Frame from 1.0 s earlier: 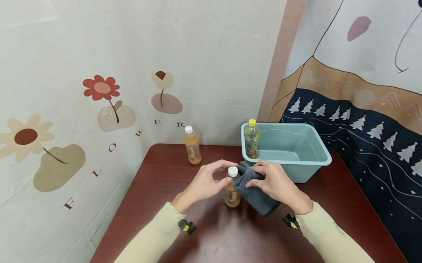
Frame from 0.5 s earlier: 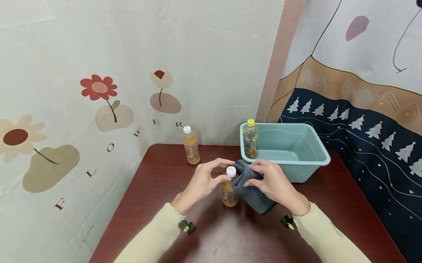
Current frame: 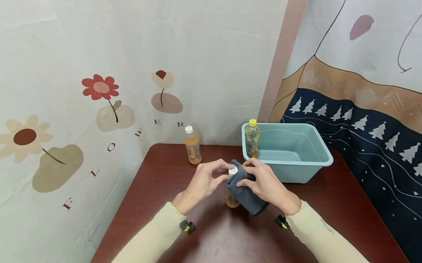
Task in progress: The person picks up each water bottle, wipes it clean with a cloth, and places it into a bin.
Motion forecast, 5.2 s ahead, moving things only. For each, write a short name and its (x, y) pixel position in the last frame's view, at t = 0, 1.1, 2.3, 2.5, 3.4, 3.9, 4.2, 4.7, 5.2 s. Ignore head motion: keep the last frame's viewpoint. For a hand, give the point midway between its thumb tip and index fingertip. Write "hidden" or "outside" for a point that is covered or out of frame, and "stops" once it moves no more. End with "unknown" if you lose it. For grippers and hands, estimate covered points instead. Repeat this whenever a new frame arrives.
dark gray cloth: (247, 192) (251, 213) (251, 194) (251, 194) (252, 213) (253, 211) (254, 204) (251, 194) (252, 195)
right hand: (231, 179) (236, 204) (234, 182) (234, 182) (237, 204) (236, 200) (238, 190) (234, 181) (234, 182)

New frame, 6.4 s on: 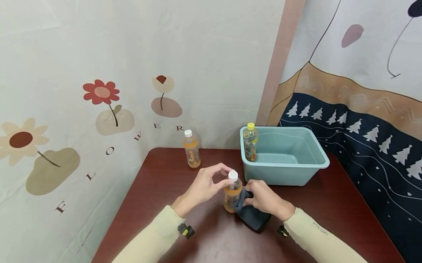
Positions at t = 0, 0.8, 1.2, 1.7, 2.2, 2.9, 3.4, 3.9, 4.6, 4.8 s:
dark gray cloth: (251, 213) (251, 216) (251, 215) (253, 202) (251, 197) (255, 196) (256, 196) (246, 196) (249, 205) (249, 211)
right hand: (235, 201) (236, 204) (234, 200) (237, 187) (234, 183) (242, 182) (243, 182) (231, 183) (236, 192) (235, 199)

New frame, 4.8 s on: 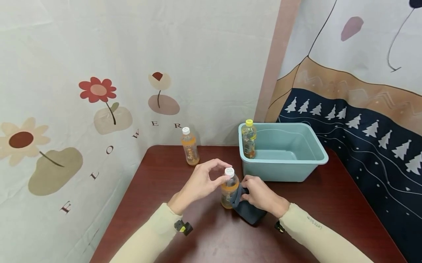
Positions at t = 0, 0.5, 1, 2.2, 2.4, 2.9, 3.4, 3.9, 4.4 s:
dark gray cloth: (247, 208) (247, 212) (248, 207) (242, 194) (242, 194) (248, 205) (248, 212) (249, 206) (248, 194)
right hand: (233, 196) (234, 200) (233, 192) (226, 182) (227, 182) (232, 193) (233, 201) (231, 193) (230, 181)

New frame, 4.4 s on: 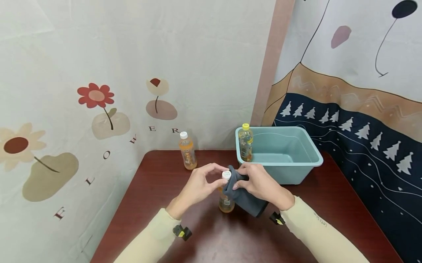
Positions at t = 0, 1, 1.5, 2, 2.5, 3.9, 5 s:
dark gray cloth: (246, 196) (247, 203) (246, 216) (245, 215) (248, 206) (255, 195) (248, 208)
right hand: (228, 184) (230, 191) (231, 203) (231, 203) (230, 193) (240, 182) (233, 196)

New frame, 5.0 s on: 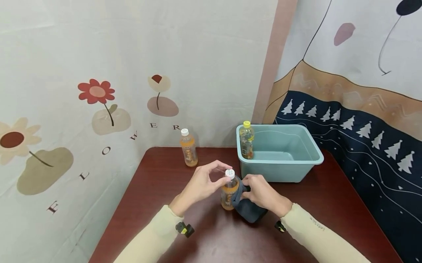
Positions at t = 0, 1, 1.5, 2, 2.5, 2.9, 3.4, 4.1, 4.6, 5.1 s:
dark gray cloth: (247, 205) (247, 210) (247, 195) (245, 195) (247, 207) (246, 213) (247, 212) (247, 194) (246, 194) (247, 198)
right hand: (233, 193) (232, 195) (230, 182) (229, 183) (232, 196) (233, 203) (233, 199) (230, 182) (229, 182) (232, 187)

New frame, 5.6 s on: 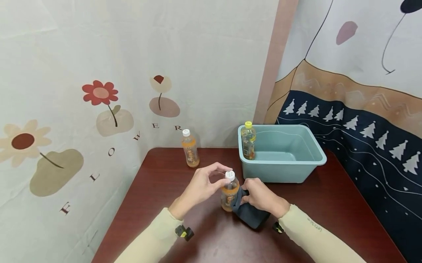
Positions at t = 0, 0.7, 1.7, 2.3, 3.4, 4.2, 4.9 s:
white-capped bottle of orange drink: (229, 193) (229, 192) (227, 196) (227, 194) (237, 133) (252, 144) (252, 148)
dark gray cloth: (249, 211) (248, 213) (246, 194) (248, 193) (260, 203) stops
left hand: (225, 177) (225, 177) (224, 176) (225, 175) (223, 104) (250, 128) (250, 135)
right hand: (234, 200) (234, 201) (229, 181) (233, 181) (246, 189) stops

